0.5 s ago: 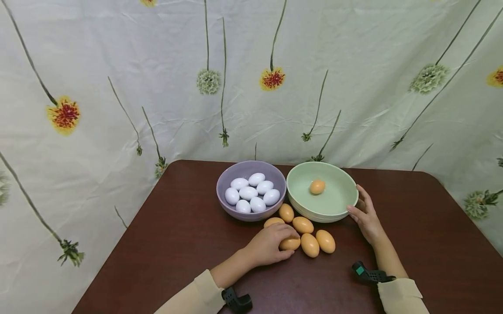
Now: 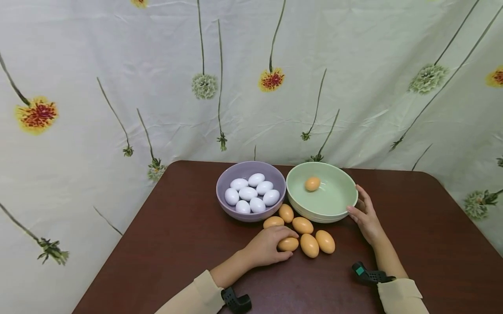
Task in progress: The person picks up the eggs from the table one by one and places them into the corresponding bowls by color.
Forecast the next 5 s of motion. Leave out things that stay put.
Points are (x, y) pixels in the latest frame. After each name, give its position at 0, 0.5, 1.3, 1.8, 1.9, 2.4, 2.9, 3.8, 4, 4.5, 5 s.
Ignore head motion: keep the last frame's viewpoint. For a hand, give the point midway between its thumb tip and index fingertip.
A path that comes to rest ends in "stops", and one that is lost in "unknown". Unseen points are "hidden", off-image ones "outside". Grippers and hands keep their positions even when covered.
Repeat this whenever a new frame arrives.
brown egg: (288, 244) (288, 244) (290, 229) (297, 220) (298, 218) (308, 210) (319, 204) (333, 196) (334, 195) (332, 194) (329, 198)
left hand: (285, 244) (285, 244) (287, 230) (294, 222) (295, 220) (305, 211) (316, 205) (328, 196) (329, 195) (327, 195) (323, 199)

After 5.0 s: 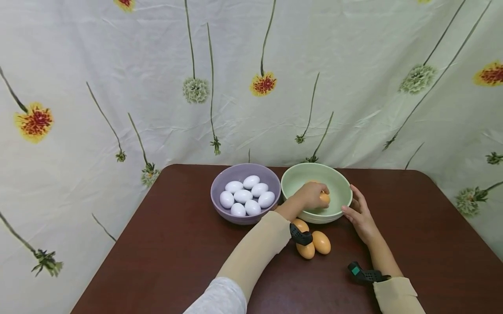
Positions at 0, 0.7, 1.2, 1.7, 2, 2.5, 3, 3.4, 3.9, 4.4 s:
left hand: (318, 200) (317, 202) (321, 192) (319, 190) (315, 192) (306, 196) (297, 200) (289, 206) (281, 219) (266, 229)

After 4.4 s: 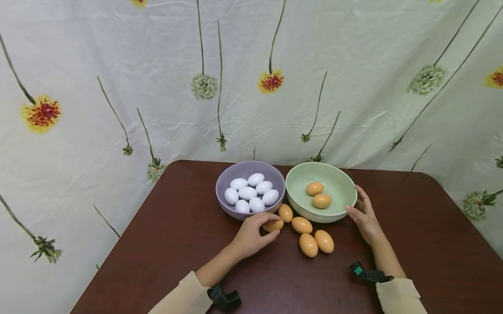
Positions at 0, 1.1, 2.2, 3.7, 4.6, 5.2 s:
brown egg: (273, 224) (275, 230) (273, 235) (279, 229) (298, 210) (313, 203)
left hand: (270, 225) (272, 230) (271, 236) (278, 230) (297, 211) (311, 203)

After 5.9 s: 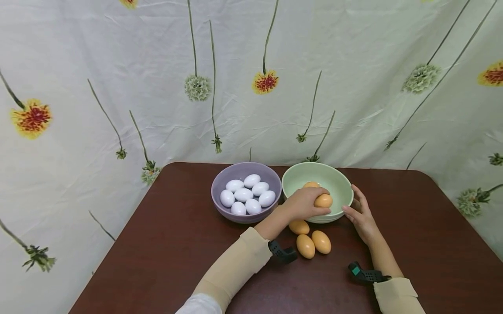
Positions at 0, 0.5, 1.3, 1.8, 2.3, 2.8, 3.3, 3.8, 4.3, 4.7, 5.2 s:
left hand: (319, 202) (320, 206) (317, 207) (317, 206) (321, 199) (314, 195) (307, 203) (304, 220) (303, 239) (303, 246) (302, 254)

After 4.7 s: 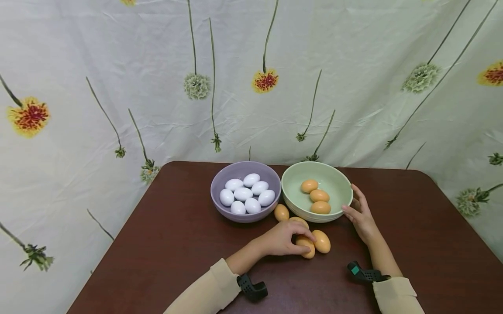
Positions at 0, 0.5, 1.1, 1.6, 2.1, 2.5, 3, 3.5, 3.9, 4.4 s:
brown egg: (306, 247) (304, 252) (304, 253) (304, 252) (304, 239) (308, 227) (313, 213) (319, 204) (320, 200) (319, 198)
left hand: (303, 246) (302, 253) (301, 255) (302, 253) (303, 241) (306, 228) (311, 213) (317, 204) (318, 199) (317, 197)

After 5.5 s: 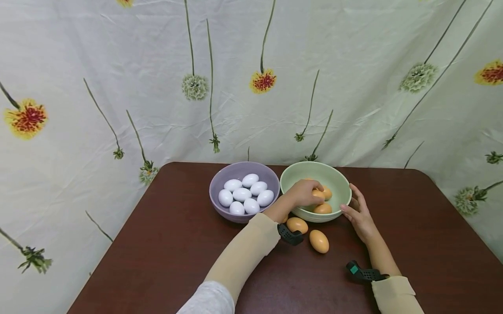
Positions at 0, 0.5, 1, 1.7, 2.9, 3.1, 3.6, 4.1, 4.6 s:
brown egg: (316, 196) (313, 199) (314, 201) hidden (300, 195) stops
left hand: (313, 196) (308, 199) (309, 198) (315, 187) (323, 224) (323, 229) (322, 239) (320, 249) (318, 253)

